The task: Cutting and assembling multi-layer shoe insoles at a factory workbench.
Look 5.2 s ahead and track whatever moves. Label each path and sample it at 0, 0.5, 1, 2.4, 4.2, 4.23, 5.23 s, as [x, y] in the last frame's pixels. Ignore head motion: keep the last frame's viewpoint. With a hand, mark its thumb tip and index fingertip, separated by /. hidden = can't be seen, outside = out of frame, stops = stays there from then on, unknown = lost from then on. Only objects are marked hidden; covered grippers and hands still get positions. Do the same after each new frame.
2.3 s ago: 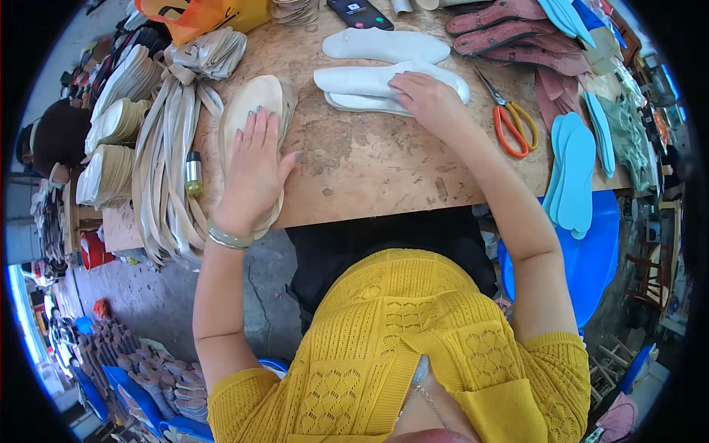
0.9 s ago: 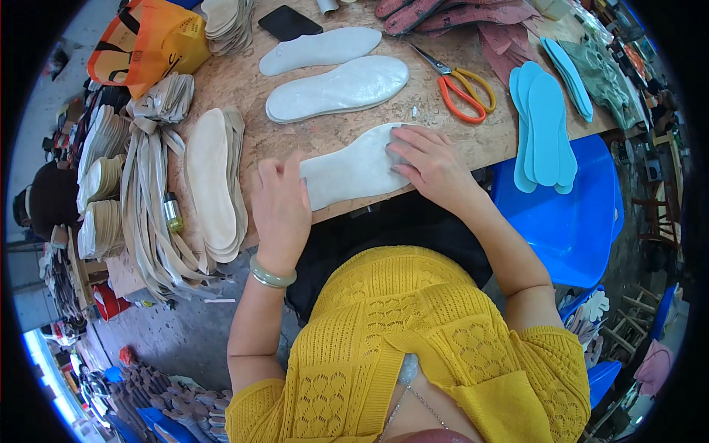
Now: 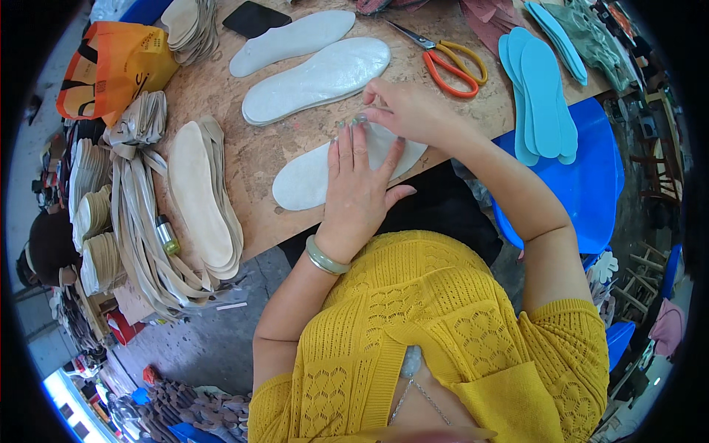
beige insole cover with white underside: [341, 168] [346, 163] [354, 157] [347, 163] [343, 175] [346, 173] [350, 165]
blue foam insole with red-printed backing: [544, 97] [544, 97] [544, 97] [468, 105] [355, 149] stops
left hand: [408, 189]/[400, 139] [406, 193]/[407, 145] [397, 196]/[402, 148] [427, 204]/[411, 164] [362, 185]/[349, 144] [356, 184]/[343, 143] [372, 206]/[367, 157]
right hand: [371, 114]/[374, 103] [382, 107]/[375, 94] [395, 178]/[391, 131] [493, 145]/[485, 98] [409, 140]/[422, 95] [407, 137]/[422, 91] [403, 140]/[398, 113]

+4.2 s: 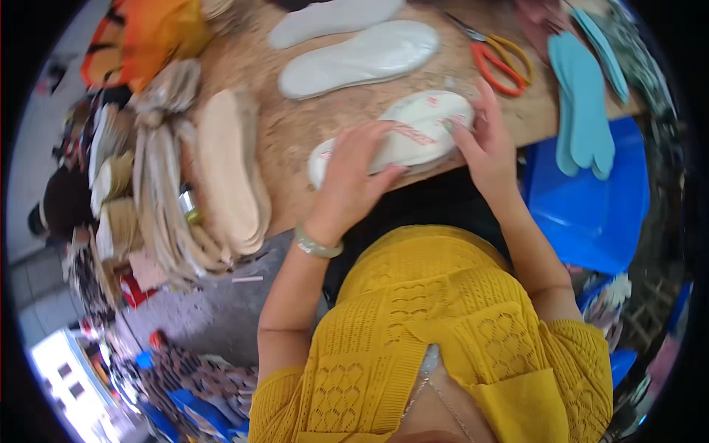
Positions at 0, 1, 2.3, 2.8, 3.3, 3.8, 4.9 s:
beige insole cover with white underside: [390, 157] [396, 150] [430, 138] [437, 136] [438, 137] [448, 141] [425, 108]
left hand: [397, 170]/[390, 126] [410, 194]/[413, 143] [433, 119]/[426, 100] [430, 110]/[425, 94] [409, 98]/[427, 95] [393, 88]/[423, 99] outside/[396, 19]
right hand: [454, 129]/[475, 85] [450, 132]/[449, 103] [457, 94]/[458, 85] [450, 90]/[459, 89] [463, 81]/[465, 65] [479, 60]/[463, 53] [425, 147]/[413, 142]

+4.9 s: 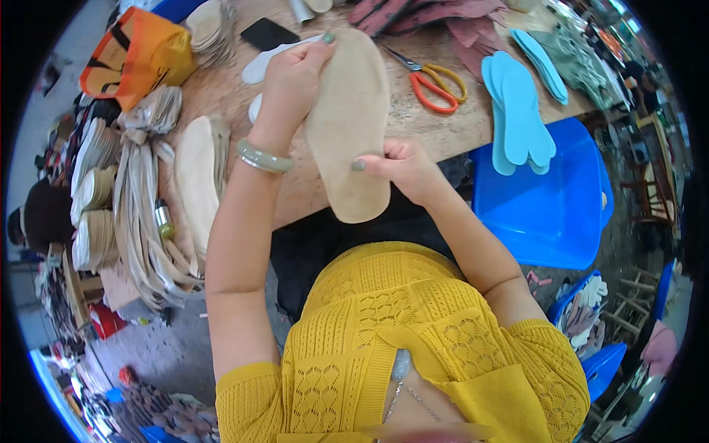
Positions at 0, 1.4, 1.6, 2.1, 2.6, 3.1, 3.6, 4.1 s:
beige insole cover with white underside: [351, 125] [196, 190] stops
beige insole cover with white underside: [256, 109] [295, 94] [293, 99] [330, 120] [335, 122] [334, 125] [346, 137] [348, 136]
clear plastic backing film: hidden hidden hidden [338, 114] [340, 118] [342, 119] [376, 126] [380, 125]
left hand: [325, 38]/[333, 58] [282, 150]/[283, 140] [266, 131]/[272, 121] [287, 162]/[282, 133] [290, 166]/[288, 132] [296, 169]/[286, 133] [295, 157]/[298, 138] [304, 160]/[300, 143]
right hand: [357, 160]/[349, 159] [305, 108]/[296, 97] [310, 103]/[305, 95] [301, 151]/[291, 146] [307, 154]/[301, 147] [306, 155]/[304, 148] [310, 150]/[302, 152] [314, 145]/[305, 147]

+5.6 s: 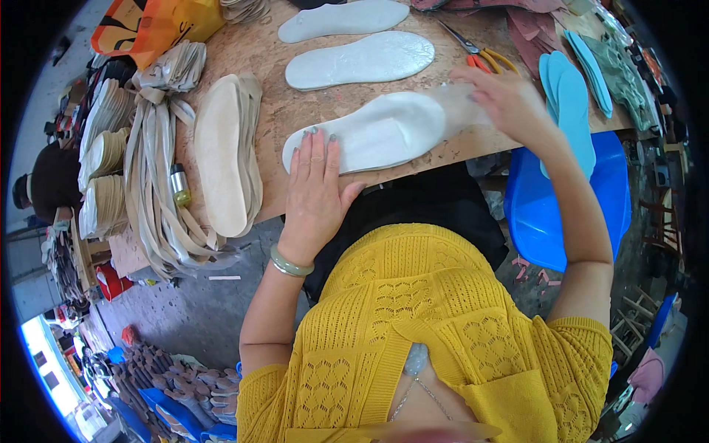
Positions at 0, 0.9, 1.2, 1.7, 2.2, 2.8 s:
beige insole cover with white underside: hidden [375, 130] [379, 132] [380, 130] [375, 146] [375, 146]
blue foam insole with red-printed backing: [572, 116] [572, 116] [572, 118] [628, 100] [450, 172] [370, 134]
clear plastic backing film: [456, 109] [481, 161] [498, 178] hidden hidden hidden
right hand: [475, 92]/[457, 70] [463, 185]/[459, 167] [561, 130]/[584, 121] [621, 144]/[630, 136] [486, 165]/[483, 132] [414, 99]/[418, 71]

